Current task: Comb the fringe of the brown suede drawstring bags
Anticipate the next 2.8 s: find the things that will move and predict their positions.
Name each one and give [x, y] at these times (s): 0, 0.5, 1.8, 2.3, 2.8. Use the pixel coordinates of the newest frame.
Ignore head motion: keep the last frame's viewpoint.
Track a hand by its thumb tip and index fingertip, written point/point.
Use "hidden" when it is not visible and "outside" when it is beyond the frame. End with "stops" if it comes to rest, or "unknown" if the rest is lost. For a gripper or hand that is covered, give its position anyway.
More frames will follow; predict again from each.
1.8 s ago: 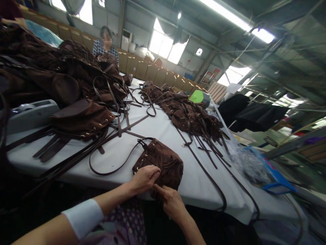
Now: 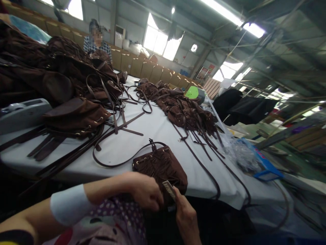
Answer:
brown suede fringed drawstring bag: [160, 171] [161, 176] [166, 175] [168, 176] [171, 192]
small pale comb: [169, 190] [171, 195] [156, 225] [165, 227] [174, 230]
left hand: [153, 213]/[152, 219] [173, 183]/[175, 169] [177, 175]/[176, 163] [185, 156]/[189, 150] [185, 175]/[179, 171]
right hand: [178, 202]/[173, 187] [183, 204]/[175, 190] [171, 244]/[160, 225] unknown

